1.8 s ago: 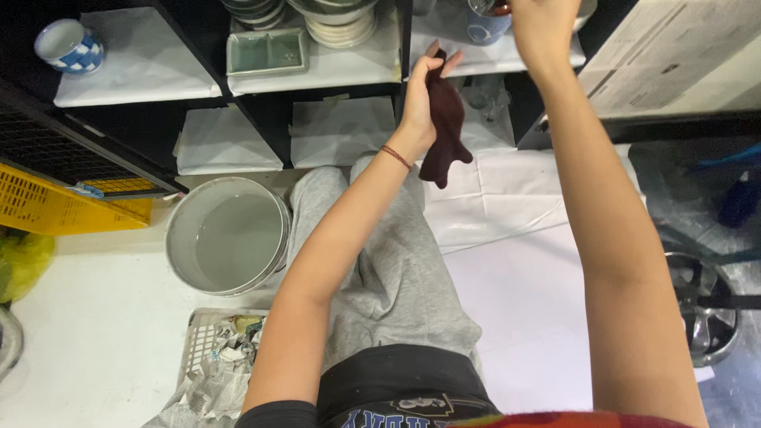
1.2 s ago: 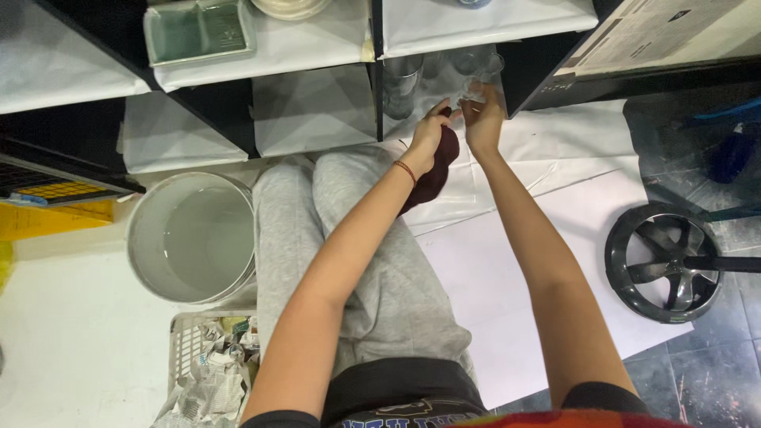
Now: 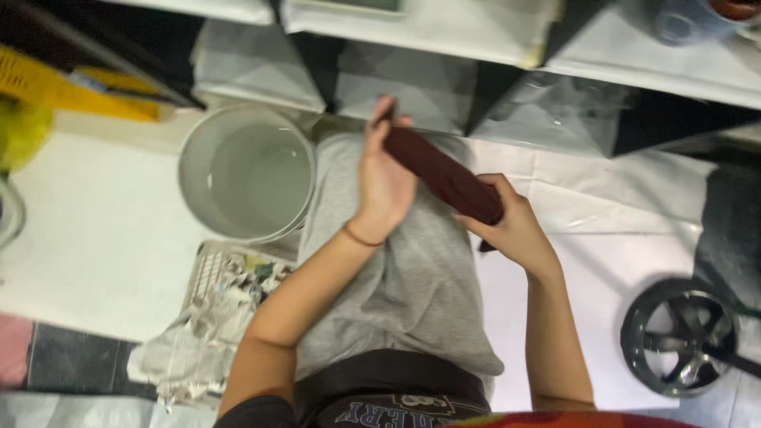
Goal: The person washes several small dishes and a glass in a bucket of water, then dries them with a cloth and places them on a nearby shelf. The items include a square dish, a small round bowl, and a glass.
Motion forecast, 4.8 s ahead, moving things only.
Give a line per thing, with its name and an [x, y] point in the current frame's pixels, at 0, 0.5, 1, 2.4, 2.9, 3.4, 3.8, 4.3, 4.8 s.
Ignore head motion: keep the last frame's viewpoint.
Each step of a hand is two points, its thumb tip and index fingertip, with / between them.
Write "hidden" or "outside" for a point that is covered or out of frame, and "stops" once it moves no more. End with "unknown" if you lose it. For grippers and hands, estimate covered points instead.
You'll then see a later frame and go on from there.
dark maroon cloth: [442, 176] [251, 216] [224, 229] [292, 224] [290, 213] [271, 237] [305, 207] [320, 196] [316, 191]
left hand: [387, 128]/[390, 104] [290, 271]/[206, 226] [240, 257]/[227, 230] [313, 226]/[302, 228] [297, 217]/[292, 214] [300, 254]/[284, 261] [311, 209]/[307, 208] [320, 198]/[310, 195] [317, 197]/[305, 190]
right hand: [463, 215]/[471, 186] [250, 222]/[221, 195] [226, 216]/[209, 206] [291, 212]/[287, 209] [301, 212]/[280, 203] [263, 235]/[242, 244] [309, 200]/[312, 199] [323, 187]/[327, 187] [327, 183]/[327, 183]

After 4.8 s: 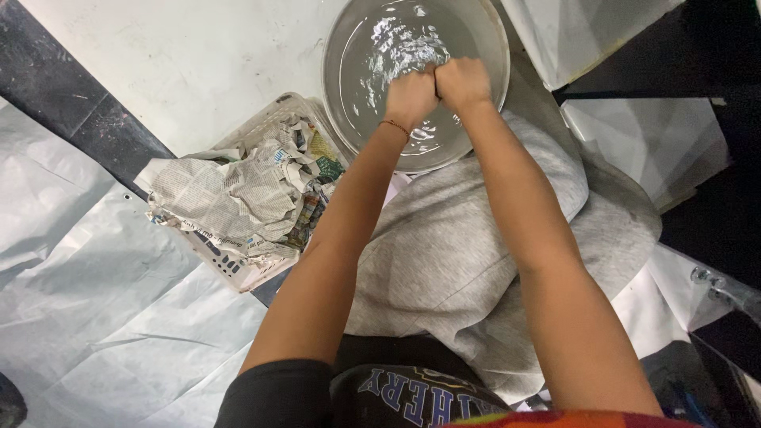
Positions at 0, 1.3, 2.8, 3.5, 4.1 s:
dark maroon cloth: [435, 83] outside hidden hidden hidden
large crumpled newspaper sheet: [220, 196] [220, 196] [226, 215] [239, 223] [234, 208]
left hand: [433, 91]/[428, 73] [512, 23]/outside [323, 183]/[311, 156] [317, 171]/[306, 150] [308, 161]/[304, 156]
right hand: [451, 86]/[451, 85] [517, 24]/outside [354, 198]/[344, 169] [356, 200]/[360, 191] [358, 207]/[349, 198]

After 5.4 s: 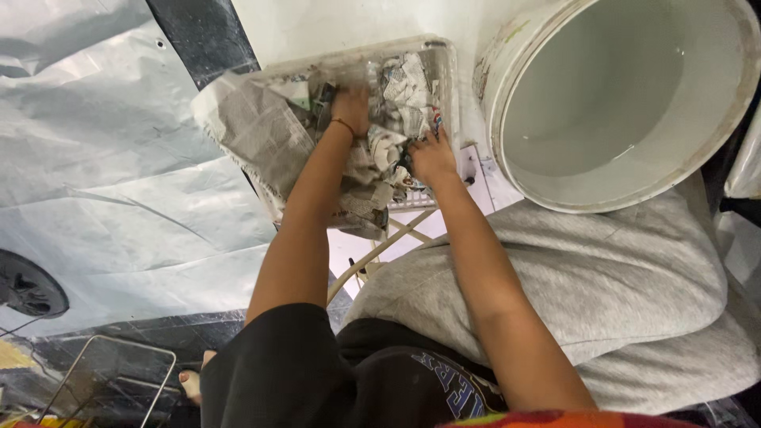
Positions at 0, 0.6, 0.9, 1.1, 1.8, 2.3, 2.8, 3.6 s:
newspaper-wrapped dish: [405, 90] [412, 86] [414, 91] [411, 87] [383, 121] [395, 173] [407, 186] [413, 178]
large crumpled newspaper sheet: [262, 131] [276, 126] [274, 124] [272, 137] [276, 101] [282, 111] stops
left hand: [371, 121]/[364, 90] [406, 78]/[396, 66] [405, 85]/[399, 66] [390, 83]/[384, 68] [361, 96]/[357, 69] [371, 120]/[368, 87] [375, 122]/[396, 99] [357, 80]/[407, 70]
right hand: [414, 164]/[412, 149] [410, 157]/[413, 149] [415, 150]/[414, 145] [425, 136]/[420, 117] [400, 99]/[420, 79] [441, 134]/[456, 125] [446, 128]/[456, 124] [449, 153]/[456, 121]

